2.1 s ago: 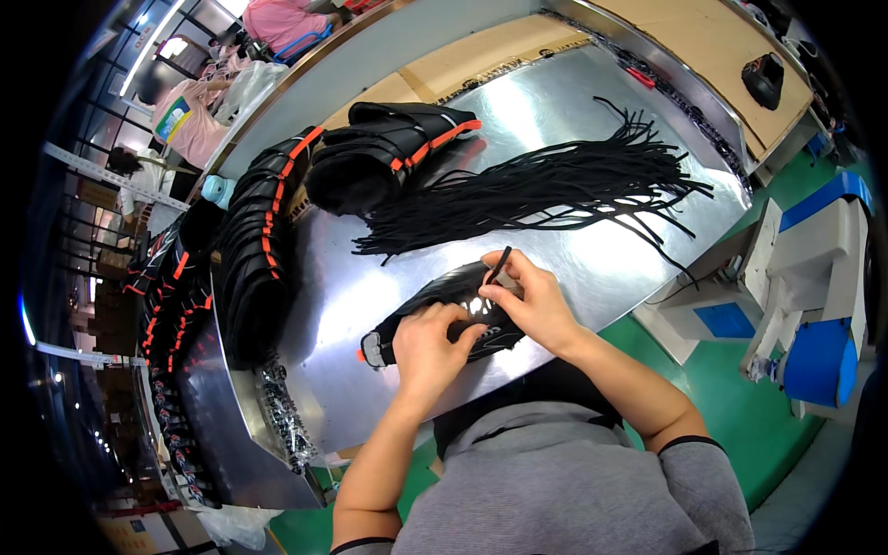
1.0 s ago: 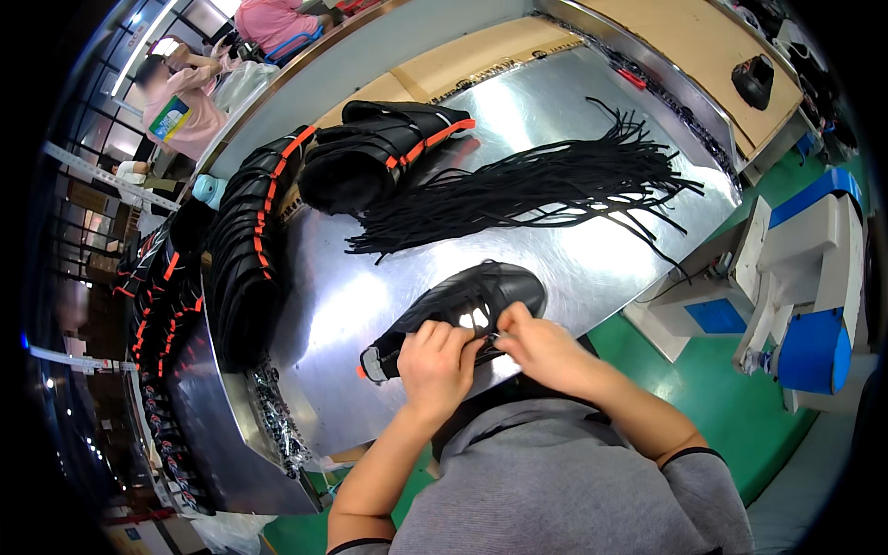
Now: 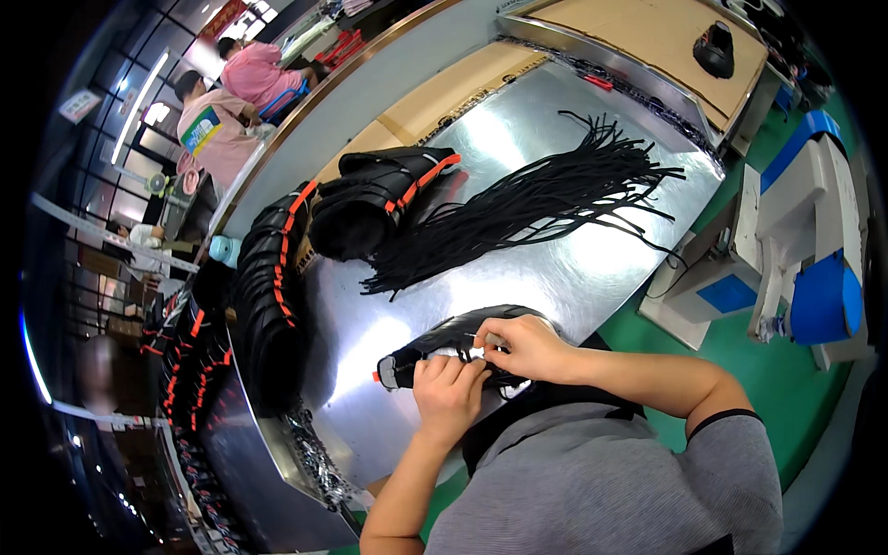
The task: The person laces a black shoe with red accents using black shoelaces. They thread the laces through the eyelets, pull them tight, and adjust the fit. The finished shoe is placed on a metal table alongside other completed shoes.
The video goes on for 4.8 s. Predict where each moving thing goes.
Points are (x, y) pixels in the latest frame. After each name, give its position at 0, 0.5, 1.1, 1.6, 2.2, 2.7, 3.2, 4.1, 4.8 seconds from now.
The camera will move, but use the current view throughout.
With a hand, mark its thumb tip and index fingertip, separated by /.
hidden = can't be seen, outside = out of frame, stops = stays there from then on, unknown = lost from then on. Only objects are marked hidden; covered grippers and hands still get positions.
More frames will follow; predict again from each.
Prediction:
black shoe upper with red accents: (462, 343) (475, 353) (461, 363) (465, 360) (461, 358) (464, 347) (466, 345) (473, 317) (469, 311)
black shoelace: (472, 351) (508, 308) (488, 364) (496, 365) (484, 354) (476, 347) (484, 343) (474, 357) (472, 373)
small lacing hook tool: (494, 343) (494, 335) (494, 325) (493, 348) hidden hidden (512, 300) (508, 428) (527, 471)
left hand: (487, 372)/(482, 367) (485, 372)/(473, 350) (478, 352)/(450, 341) (483, 357)/(455, 345) (455, 354)/(443, 337) (436, 333)/(427, 318) (465, 358)/(448, 321) (431, 300)/(440, 297) (426, 297)/(432, 291)
right hand: (485, 351)/(482, 341) (536, 199)/(525, 192) (478, 336)/(476, 331) (504, 350)/(508, 336) (491, 367)/(447, 314) (495, 317)/(486, 294) (492, 308)/(489, 292) (496, 424)/(486, 422) (508, 487)/(497, 487)

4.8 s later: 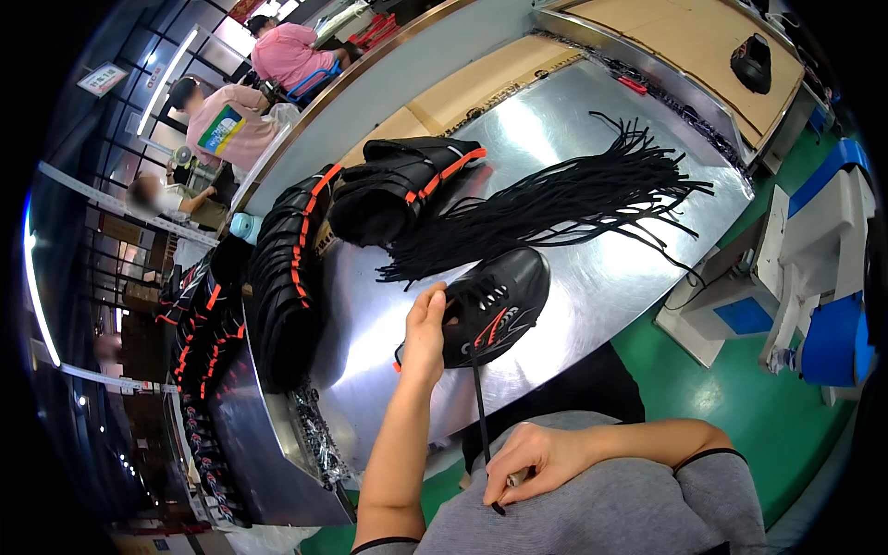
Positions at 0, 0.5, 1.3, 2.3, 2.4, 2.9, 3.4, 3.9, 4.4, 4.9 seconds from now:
black shoe upper with red accents: (481, 309) (472, 310) (464, 318) (466, 320) (473, 323) (499, 342) (509, 341) (497, 347) (473, 350) (464, 352)
black shoelace: (476, 375) (504, 327) (487, 309) (497, 316) (498, 318) (502, 339) (495, 345) (496, 346) (496, 343) (507, 338)
small lacing hook tool: (518, 477) (558, 324) (514, 314) (516, 323) (510, 327) (484, 277) (486, 283) (506, 305) (507, 304) (535, 277)
left hand: (440, 293)/(447, 286) (469, 345)/(457, 322) (483, 346)/(477, 332) (494, 354)/(492, 336) (496, 360)/(496, 342) (480, 358)/(496, 359) (441, 398)/(440, 393) (433, 391)/(438, 379) (485, 363)/(466, 334) (466, 399)/(442, 376)
right hand: (497, 491)/(486, 490) (527, 339)/(520, 336) (490, 326)/(494, 325) (506, 335)/(516, 332) (501, 338)/(511, 335) (495, 280)/(491, 280) (493, 290)/(496, 290) (489, 320)/(491, 309) (501, 318)/(502, 312) (519, 286)/(518, 286)

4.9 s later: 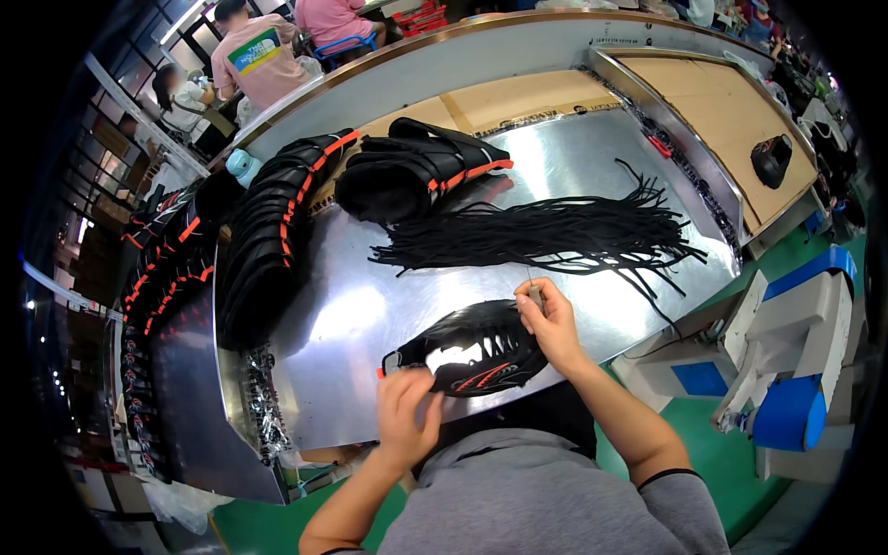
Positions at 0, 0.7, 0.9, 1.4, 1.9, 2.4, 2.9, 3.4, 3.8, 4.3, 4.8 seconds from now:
black shoe upper with red accents: (469, 350) (280, 349) (250, 318) (261, 314) stops
black shoe upper with red accents: (387, 187) (387, 187) (387, 187) (387, 187) (334, 224) (395, 364) (406, 356) (409, 336) (408, 345) (412, 343) (413, 372)
black shoelace: hidden hidden hidden (385, 260) (492, 346) (500, 309) (493, 297) (473, 376) (481, 385) (470, 390) (490, 394)
small lacing hook tool: (534, 294) (453, 297) (422, 268) (414, 252) (551, 348) (465, 375) (472, 358) (480, 340) (479, 346) (470, 346) (470, 341)
left hand: (441, 397)/(426, 369) (326, 352)/(316, 334) (293, 298)/(284, 282) (363, 218)/(340, 202) (339, 226)/(330, 204) (402, 351)/(398, 341) (404, 314)/(412, 336) (433, 337)/(439, 326) (441, 344)/(442, 336) (446, 347)/(445, 335) (467, 367)/(466, 358)
right hand: (517, 299)/(516, 299) (441, 302)/(437, 291) (434, 277)/(426, 264) (393, 266)/(392, 256) (535, 304)/(530, 317) (441, 349)/(435, 357) (425, 323)/(427, 319) (458, 337)/(456, 344) (456, 351)/(463, 350) (474, 345)/(474, 332) (483, 346)/(479, 334)

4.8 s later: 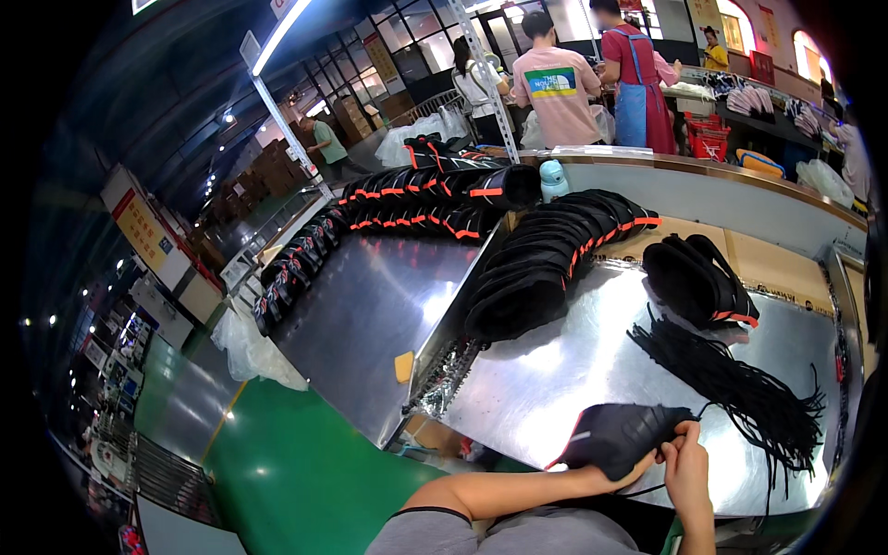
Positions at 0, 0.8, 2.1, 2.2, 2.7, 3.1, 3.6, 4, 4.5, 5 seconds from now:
black shoe upper with red accents: (620, 436) (638, 396) (634, 429) (635, 428) (638, 423) (637, 425) (638, 424) (642, 424) (632, 420) (638, 426)
black shoelace: (649, 487) (643, 452) (653, 473) (654, 473) (673, 425) (668, 406) (668, 407) (668, 406) (664, 400) (671, 402)
small lacing hook tool: (674, 440) (669, 435) (686, 428) (686, 426) (677, 433) (657, 452) (658, 448) (653, 445) (651, 439) (671, 444)
left hand: (655, 457)/(655, 451) (637, 436)/(648, 425) (653, 438)/(651, 429) (656, 438)/(652, 429) (670, 427)/(644, 424) (661, 416)/(656, 416) (660, 418)/(657, 416) (664, 419)/(659, 416) (653, 424)/(636, 419) (647, 441)/(645, 437)
right hand: (673, 449)/(679, 439) (658, 430)/(655, 437) (673, 429)/(678, 417) (674, 426)/(678, 414) (678, 438)/(681, 436) (657, 458)/(662, 456) (662, 451)/(667, 450) (656, 445)/(660, 447) (655, 442)/(656, 444) (648, 444)/(661, 437)

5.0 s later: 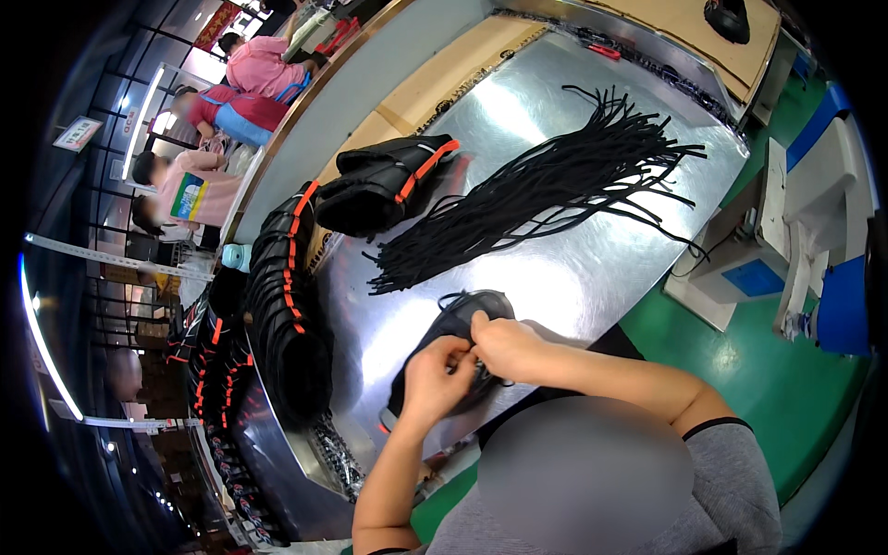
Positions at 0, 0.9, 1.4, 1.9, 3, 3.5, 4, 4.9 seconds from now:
black shoe upper with red accents: (452, 352) (429, 335) (444, 341) (455, 352) (490, 336) (507, 319) (463, 332) (473, 331)
black shoelace: (452, 305) (502, 361) (496, 369) (484, 385) (372, 363) (373, 352) (491, 362) (514, 364)
small lacing hook tool: (491, 335) (529, 304) (520, 284) hidden (576, 273) (601, 259) (570, 268) (513, 318)
left hand: (470, 357)/(467, 353) (446, 357)/(447, 348) (474, 351)/(481, 357) (460, 330)/(467, 330) (267, 399)/(265, 398) (250, 392)/(249, 390) (447, 358)/(442, 354) (473, 319)/(495, 342)
right hand: (479, 351)/(485, 332) (519, 340)/(526, 299) (495, 324)/(516, 288) (504, 332)/(527, 314) (547, 299)/(570, 277) (570, 276)/(589, 262) (546, 272)/(558, 266) (495, 326)/(501, 282)

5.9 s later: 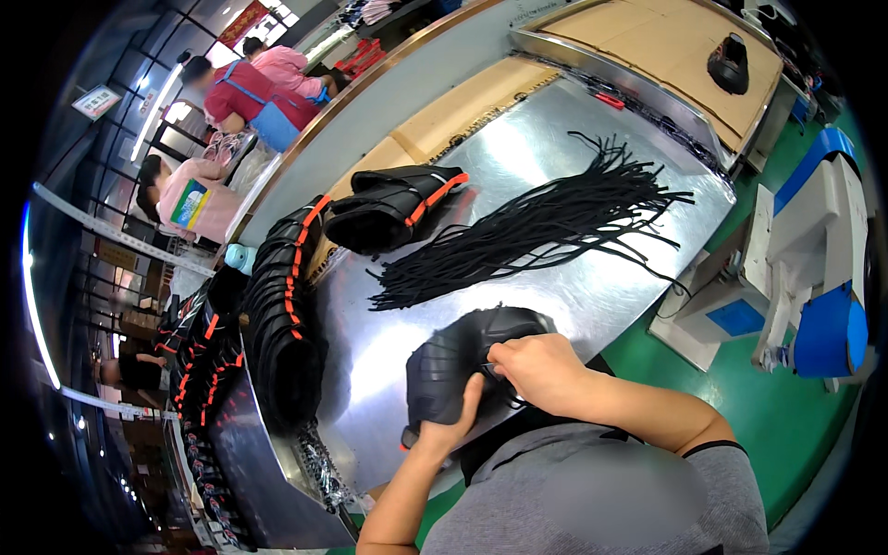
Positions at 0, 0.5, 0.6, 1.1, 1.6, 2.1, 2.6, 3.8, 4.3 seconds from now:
black shoelace: (506, 388) (494, 364) (500, 360) (497, 364) (457, 370) (481, 371) (477, 364) (471, 366) (484, 393)
small lacing hook tool: (490, 364) (495, 317) (493, 316) (487, 312) (481, 309) (474, 311) (489, 383) (479, 379) hidden
left hand: (482, 372)/(475, 352) (468, 345)/(492, 364) (481, 334)/(500, 352) (477, 345)/(476, 354) (389, 383)/(385, 387) (460, 394)/(454, 392) (461, 386)/(447, 378) (470, 394)/(469, 392) (476, 413)/(480, 406)
right hand: (502, 370)/(504, 362) (506, 322)/(497, 313) (496, 315)/(488, 311) (489, 316)/(484, 312) (485, 311)/(484, 307) (476, 313)/(473, 307) (495, 388)/(494, 377) (479, 377)/(489, 368) (491, 388)/(486, 380)

